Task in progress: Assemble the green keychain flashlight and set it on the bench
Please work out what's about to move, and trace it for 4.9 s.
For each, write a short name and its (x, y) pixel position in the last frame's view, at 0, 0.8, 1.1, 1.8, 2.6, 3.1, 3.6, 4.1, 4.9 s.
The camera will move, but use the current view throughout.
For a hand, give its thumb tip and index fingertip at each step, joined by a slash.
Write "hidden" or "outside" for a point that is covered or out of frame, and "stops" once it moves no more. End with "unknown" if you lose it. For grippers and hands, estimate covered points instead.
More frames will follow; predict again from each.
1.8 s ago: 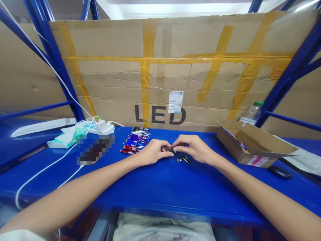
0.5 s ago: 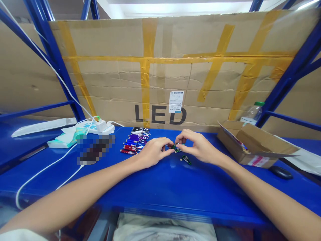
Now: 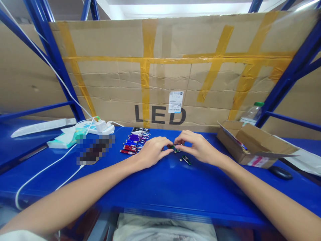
right hand: (176, 146)/(176, 147) (179, 162)/(181, 160) (179, 160)/(182, 161) (178, 159)/(181, 157) (176, 149)/(178, 149) (176, 147)/(179, 147) (187, 157)/(190, 159) (181, 141)/(184, 144) (178, 145)/(177, 147)

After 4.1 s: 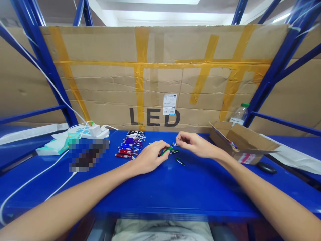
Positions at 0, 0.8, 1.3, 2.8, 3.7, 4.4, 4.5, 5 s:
green flashlight barrel: (167, 150) (166, 147) (165, 149) (168, 149) (160, 146) (163, 147) (164, 147) (164, 143)
left hand: (169, 152)/(170, 150) (168, 147)/(168, 151) (167, 150)/(165, 151) (170, 152)/(169, 152) (169, 145)/(167, 146) (167, 149)/(166, 149) (167, 149)/(166, 148) (168, 144)/(169, 143)
right hand: (175, 142)/(179, 145) (173, 146)/(172, 148) (169, 148)/(174, 150) (170, 151)/(173, 152) (171, 145)/(168, 146) (170, 147)/(170, 148) (170, 147)/(170, 148) (170, 141)/(172, 144)

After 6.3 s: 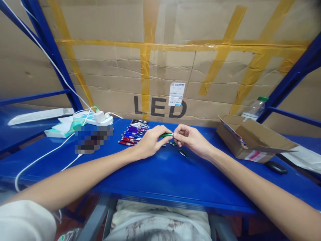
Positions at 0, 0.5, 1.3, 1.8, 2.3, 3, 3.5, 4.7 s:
green flashlight barrel: (167, 135) (164, 134) (169, 139) (169, 142) (167, 135) (166, 136) stops
left hand: (171, 137)/(172, 137) (174, 138)/(174, 134) (174, 141)/(176, 138) (176, 144)/(174, 142) (174, 137)/(172, 135) (175, 138)/(171, 138) stops
right hand: (173, 136)/(176, 137) (173, 134)/(175, 138) (175, 139)/(179, 142) (173, 146)/(181, 145) (174, 134)/(177, 136) (180, 140)/(173, 139) (177, 140)/(174, 142) (172, 141)/(175, 142)

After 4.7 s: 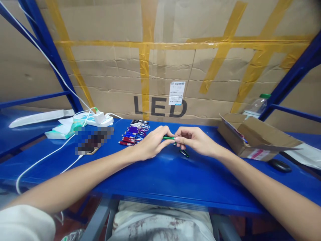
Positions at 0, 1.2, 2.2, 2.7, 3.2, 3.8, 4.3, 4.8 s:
left hand: (175, 140)/(171, 140) (174, 136)/(172, 133) (173, 138)/(173, 137) (174, 135)/(171, 133) (176, 137)/(171, 137) stops

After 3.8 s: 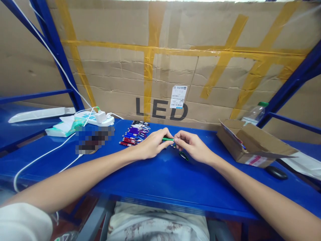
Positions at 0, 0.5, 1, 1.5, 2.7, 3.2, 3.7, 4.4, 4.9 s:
green carabiner with end cap: (184, 156) (184, 156) (184, 156) (184, 156) (184, 156) (184, 156) (184, 151) (177, 140) (178, 139)
right hand: (173, 139)/(176, 143) (175, 139)/(175, 140) (175, 138)/(176, 142) (175, 139)/(178, 142) (175, 137)/(177, 140) (180, 151)/(188, 152) (182, 152)/(188, 154) (175, 143)/(172, 143) (177, 141)/(176, 146)

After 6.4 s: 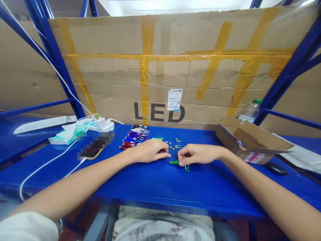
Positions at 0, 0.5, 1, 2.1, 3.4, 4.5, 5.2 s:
green flashlight barrel: (162, 149) (162, 149) (163, 142) (168, 146) (165, 141) (169, 145) (168, 143)
left hand: (170, 155)/(165, 155) (164, 151)/(162, 148) (169, 144)/(167, 141) (170, 150)/(171, 148) (168, 144)/(168, 141) (170, 150)/(170, 147) (170, 146)/(170, 144)
right hand: (178, 165)/(185, 166) (177, 162)/(186, 163) (175, 150)/(174, 150) (174, 145)/(177, 145) (175, 149)/(169, 149) (172, 146)/(172, 143) (176, 141)/(174, 141)

